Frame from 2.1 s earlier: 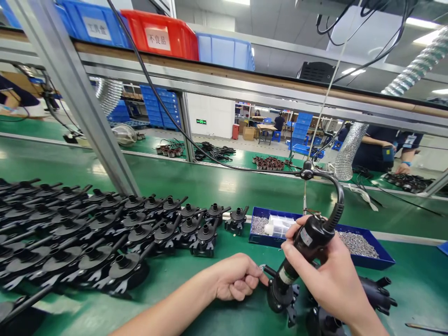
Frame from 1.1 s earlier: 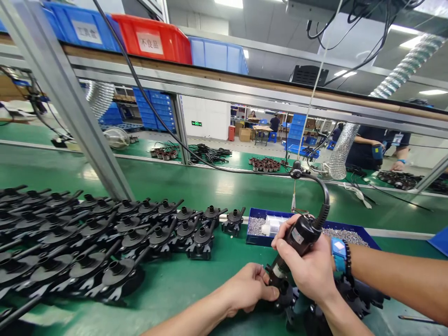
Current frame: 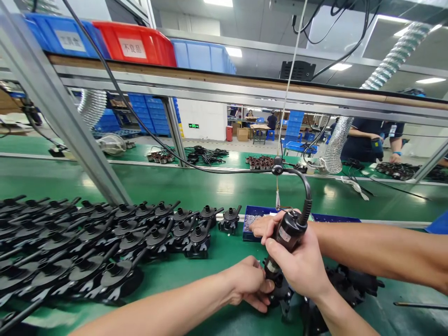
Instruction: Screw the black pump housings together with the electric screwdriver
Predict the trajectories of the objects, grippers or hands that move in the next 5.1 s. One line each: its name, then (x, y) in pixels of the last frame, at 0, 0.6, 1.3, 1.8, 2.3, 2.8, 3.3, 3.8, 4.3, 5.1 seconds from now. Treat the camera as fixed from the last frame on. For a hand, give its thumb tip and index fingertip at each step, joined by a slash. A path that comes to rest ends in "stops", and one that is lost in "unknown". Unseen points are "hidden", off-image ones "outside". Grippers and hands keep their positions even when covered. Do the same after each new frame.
black electric screwdriver: (286, 239) (281, 236) (284, 239) (289, 244) (277, 245) (279, 248) (307, 231) (293, 228) (296, 231) (301, 244)
black pump housing: (280, 293) (279, 296) (274, 291) (271, 288) (269, 292) (266, 287) (268, 280) stops
right hand: (266, 238)/(273, 227) (261, 227)/(269, 228) (265, 228)/(272, 225) (269, 236)/(274, 238) (251, 247)/(258, 244) (256, 243)/(261, 244) (292, 221)/(297, 222) (272, 228)/(278, 226) (276, 227)/(281, 227) (282, 250)/(287, 242)

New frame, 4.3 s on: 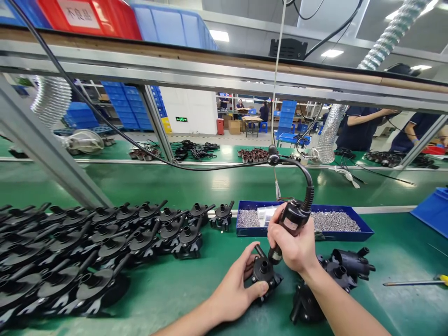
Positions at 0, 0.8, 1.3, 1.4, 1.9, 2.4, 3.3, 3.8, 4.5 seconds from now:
black electric screwdriver: (290, 226) (295, 240) (292, 248) (289, 244) (292, 233) (277, 234) (293, 243) (279, 254) (291, 220)
black pump housing: (265, 274) (263, 274) (262, 275) (262, 274) (273, 288) (273, 289) (268, 278) (260, 282) (267, 280)
left hand: (270, 285)/(259, 243) (270, 286)/(261, 242) (271, 287)/(264, 245) (271, 288)/(263, 245) (283, 312)/(267, 259) (285, 316)/(272, 262) (278, 300)/(265, 250) (278, 300)/(268, 250) (270, 283)/(250, 248)
right hand: (269, 222)/(274, 222) (275, 248)/(280, 238) (267, 262)/(272, 252) (268, 255)/(273, 248) (271, 230)/(276, 228) (256, 231)/(262, 233) (270, 240)/(277, 234) (251, 258)/(257, 258) (274, 210)/(281, 210)

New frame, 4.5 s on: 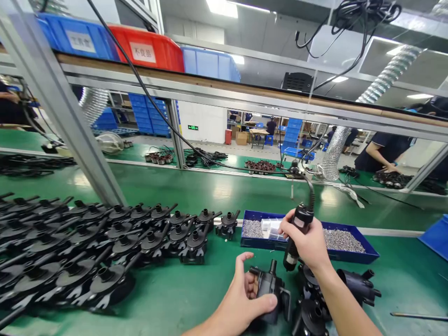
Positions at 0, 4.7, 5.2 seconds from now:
black electric screwdriver: (298, 233) (272, 233) (272, 233)
black pump housing: (270, 294) (218, 226) (220, 240)
left hand: (274, 297)/(253, 260) (223, 224)/(221, 215) (231, 249)/(232, 226)

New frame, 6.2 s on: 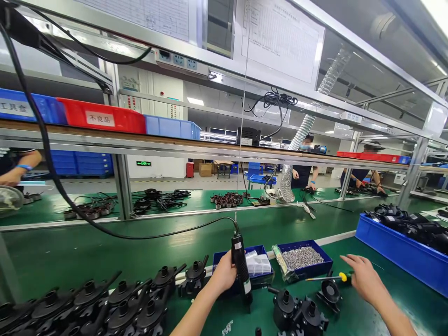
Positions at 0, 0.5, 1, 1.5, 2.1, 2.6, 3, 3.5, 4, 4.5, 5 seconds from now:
right hand: (343, 269)/(334, 259) (264, 260)/(263, 253) (265, 253)/(261, 245) (262, 247)/(265, 244) (263, 247)/(262, 247) (264, 242)/(263, 245) (266, 242)/(267, 226) (264, 244)/(270, 220) (265, 244)/(269, 221) (266, 248)/(261, 226) (267, 247)/(268, 222)

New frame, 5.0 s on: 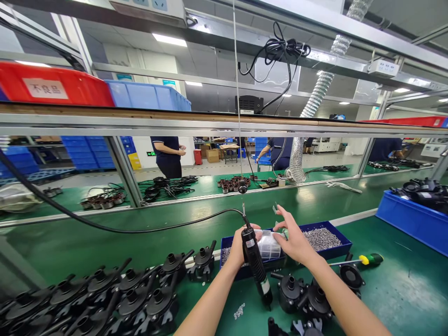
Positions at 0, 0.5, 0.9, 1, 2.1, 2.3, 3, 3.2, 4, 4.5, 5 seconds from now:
black pump housing: (275, 329) (275, 329) (275, 329) (275, 329) outside outside outside outside outside outside outside
small silver sticker: hidden hidden (284, 236) (289, 267) outside outside outside outside outside outside outside
left hand: (265, 234)/(260, 232) (264, 232)/(260, 230) (239, 311)/(232, 288) outside/(245, 311) outside outside outside outside outside outside outside
right hand: (277, 233)/(277, 206) (274, 232)/(281, 204) (292, 233)/(317, 196) (300, 255)/(327, 214) outside/(329, 322) outside/(328, 327) outside/(331, 313) outside/(325, 300) outside/(331, 307) outside outside/(331, 313)

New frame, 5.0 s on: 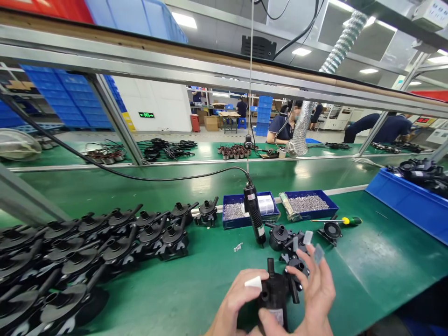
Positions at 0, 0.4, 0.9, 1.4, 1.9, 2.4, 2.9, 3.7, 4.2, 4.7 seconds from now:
black pump housing: (273, 299) (254, 277) (248, 264) stops
black pump housing: (296, 273) (295, 275) (273, 299) (271, 294) (270, 294) (272, 289) (260, 276) (258, 267) stops
black pump housing: (301, 244) (301, 244) (301, 244) (301, 244) (301, 244) (301, 244) (302, 258) (283, 310) (282, 310) (283, 302)
small silver sticker: (276, 316) (256, 281) hidden hidden hidden hidden hidden (233, 269) stops
left hand: (263, 324)/(255, 292) (249, 292)/(248, 257) (261, 301)/(267, 287) (259, 301)/(265, 282) (260, 301)/(266, 283) (257, 303)/(269, 286) (251, 292)/(265, 282) (269, 318)/(279, 295) (268, 317)/(280, 296) (269, 315)/(280, 292)
right hand: (270, 294)/(315, 248) (298, 262)/(323, 234) (289, 260)/(308, 236) (289, 284)/(306, 255) (288, 286)/(304, 258) (272, 289)/(298, 248) (304, 241)/(332, 220) (296, 302)/(299, 276) (291, 311)/(304, 281) (282, 305)/(294, 253)

